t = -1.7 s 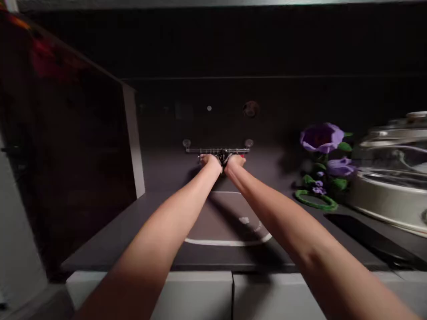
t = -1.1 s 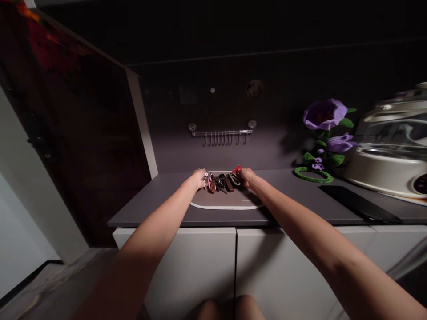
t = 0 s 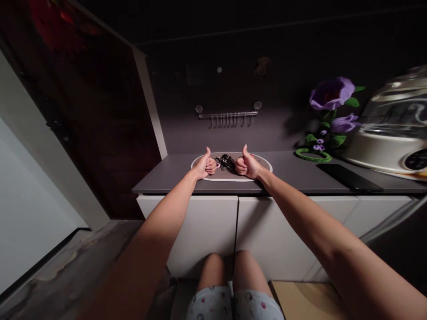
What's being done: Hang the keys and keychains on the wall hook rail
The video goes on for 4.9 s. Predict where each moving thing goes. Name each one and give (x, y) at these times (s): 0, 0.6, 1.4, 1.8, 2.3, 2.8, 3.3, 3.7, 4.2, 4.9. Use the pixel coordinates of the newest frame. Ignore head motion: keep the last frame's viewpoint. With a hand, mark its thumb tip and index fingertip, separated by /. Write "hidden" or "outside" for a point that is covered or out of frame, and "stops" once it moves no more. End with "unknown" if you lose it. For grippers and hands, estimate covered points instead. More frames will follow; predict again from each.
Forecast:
small key ring with dark key: (202, 165) (202, 165) (202, 165) (202, 165) (201, 163) (202, 158) (205, 153) (211, 139) (212, 126) (212, 129)
left hand: (208, 146)/(207, 163) (209, 145)/(209, 161) (200, 155)/(198, 159) (199, 162)/(197, 165) (201, 156)/(201, 160) (200, 152)/(201, 155) (204, 148)/(205, 153) (205, 136)/(206, 142) (202, 145)/(203, 149) (203, 146)/(203, 150)
right hand: (245, 144)/(245, 164) (239, 144)/(238, 162) (208, 158)/(206, 159) (209, 160)/(207, 160) (206, 158)/(205, 159) (204, 155)/(204, 157) (206, 150)/(208, 152) (212, 136)/(213, 137) (214, 122)/(214, 124) (215, 127)/(214, 128)

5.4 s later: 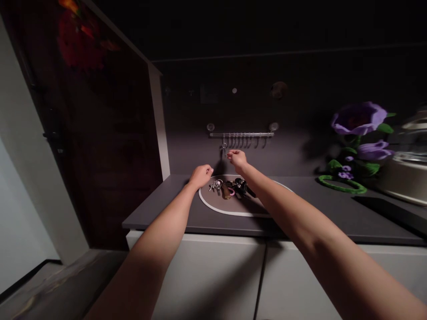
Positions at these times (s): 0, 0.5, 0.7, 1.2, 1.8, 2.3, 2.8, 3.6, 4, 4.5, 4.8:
bunch of silver keys: (213, 186) (213, 186) (213, 186) (213, 185) (214, 180) (218, 178) (219, 177) (226, 164) (228, 151) stops
left hand: (212, 170)/(212, 174) (211, 180)/(213, 181) (213, 182)/(213, 183) (213, 182)/(213, 183) (216, 174)/(215, 174) (215, 170)/(215, 170) (218, 170)/(218, 170) (221, 174)/(221, 176) (221, 176)/(222, 178) (220, 176)/(221, 179) (217, 176)/(219, 178)
right hand: (227, 152)/(228, 153) (223, 179)/(220, 179) (223, 180)/(220, 180) (221, 180)/(219, 180) (220, 177)/(218, 177) (219, 172)/(219, 173) (221, 171)/(222, 172) (228, 158)/(231, 160) (231, 146)/(232, 146) (232, 144)/(231, 144) (232, 148)/(232, 148)

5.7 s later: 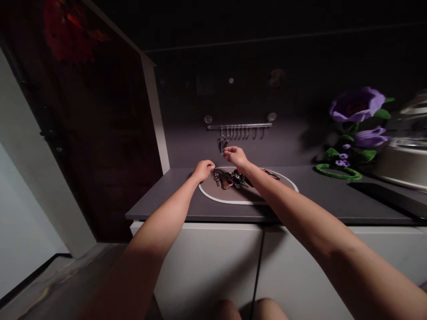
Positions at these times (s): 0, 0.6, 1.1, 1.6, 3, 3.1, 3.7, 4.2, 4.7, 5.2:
keys with pink loop: (220, 180) (220, 180) (219, 179) (221, 174) (222, 170) (223, 169) (229, 163) (236, 149) (231, 142) (231, 145)
left hand: (213, 167)/(216, 169) (216, 172)/(217, 173) (217, 173)/(217, 174) (218, 165)/(216, 166) (217, 155)/(215, 157) (217, 156)/(216, 157) (221, 160)/(222, 160) (225, 163)/(224, 164) stops
right hand: (225, 152)/(223, 150) (224, 173)/(221, 173) (223, 172)/(220, 171) (223, 169)/(219, 168) (221, 159)/(221, 160) (221, 159)/(222, 160) (229, 152)/(230, 154) (237, 139)/(238, 142) (234, 133)/(235, 135) (234, 137)/(234, 139)

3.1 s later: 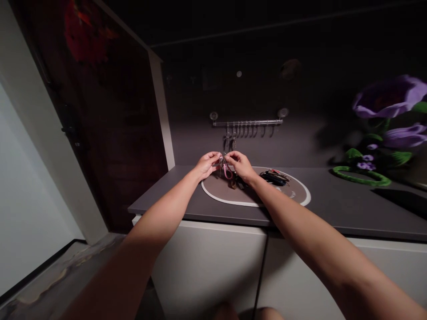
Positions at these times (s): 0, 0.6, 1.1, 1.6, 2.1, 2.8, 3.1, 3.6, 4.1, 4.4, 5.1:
keys with pink loop: (225, 167) (232, 162) (241, 147) (237, 140) (237, 143) (238, 145) stops
left hand: (221, 153)/(220, 155) (226, 158)/(226, 158) (229, 161)/(229, 163) (228, 162)/(229, 164) (229, 161)/(228, 163) (227, 161)/(225, 162) (227, 160)/(225, 161) (228, 163)/(231, 163) (231, 170)/(228, 173) (228, 172)/(228, 173) (227, 168)/(227, 167)
right hand: (225, 157)/(226, 158) (233, 150)/(235, 152) (243, 137)/(244, 140) (241, 131)/(241, 133) (240, 134)/(240, 137) (238, 141)/(241, 142) (238, 147)/(239, 146) (238, 159)/(237, 156) (237, 168)/(233, 166) stops

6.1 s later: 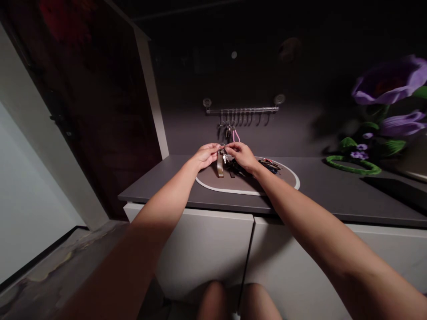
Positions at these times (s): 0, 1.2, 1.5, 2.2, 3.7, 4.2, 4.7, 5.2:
keys with brown leather strap: (221, 164) (227, 156) (234, 146) (234, 133) (232, 137) stops
left hand: (220, 147)/(220, 146) (221, 146)/(221, 148) (222, 150)/(224, 153) (222, 152)/(224, 155) (221, 154)/(224, 155) (221, 157)/(223, 156) (222, 162)/(223, 162) (221, 160)/(222, 161)
right hand: (225, 149)/(223, 148) (233, 141)/(232, 143) (239, 133)/(238, 137) (242, 118)/(241, 118) (241, 130)/(242, 127) (234, 146)/(232, 144) (232, 159)/(228, 158) (232, 159)/(227, 159)

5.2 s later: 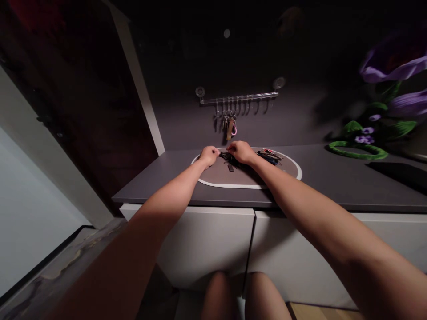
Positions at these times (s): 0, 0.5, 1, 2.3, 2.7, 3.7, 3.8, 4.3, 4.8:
small black-headed key on ring: (224, 156) (222, 150) (222, 148) (235, 135) (242, 127) (238, 116) (238, 116) stops
left hand: (219, 153)/(220, 155) (217, 146)/(220, 146) (220, 142)/(220, 143) (226, 145)/(226, 147) stops
right hand: (230, 151)/(226, 151) (229, 150)/(225, 150) (226, 143)/(223, 143) (233, 135)/(234, 138) (241, 120)/(242, 123) (240, 110)/(239, 111) (241, 111)/(240, 112) (241, 115)/(241, 115) (239, 116)/(239, 115)

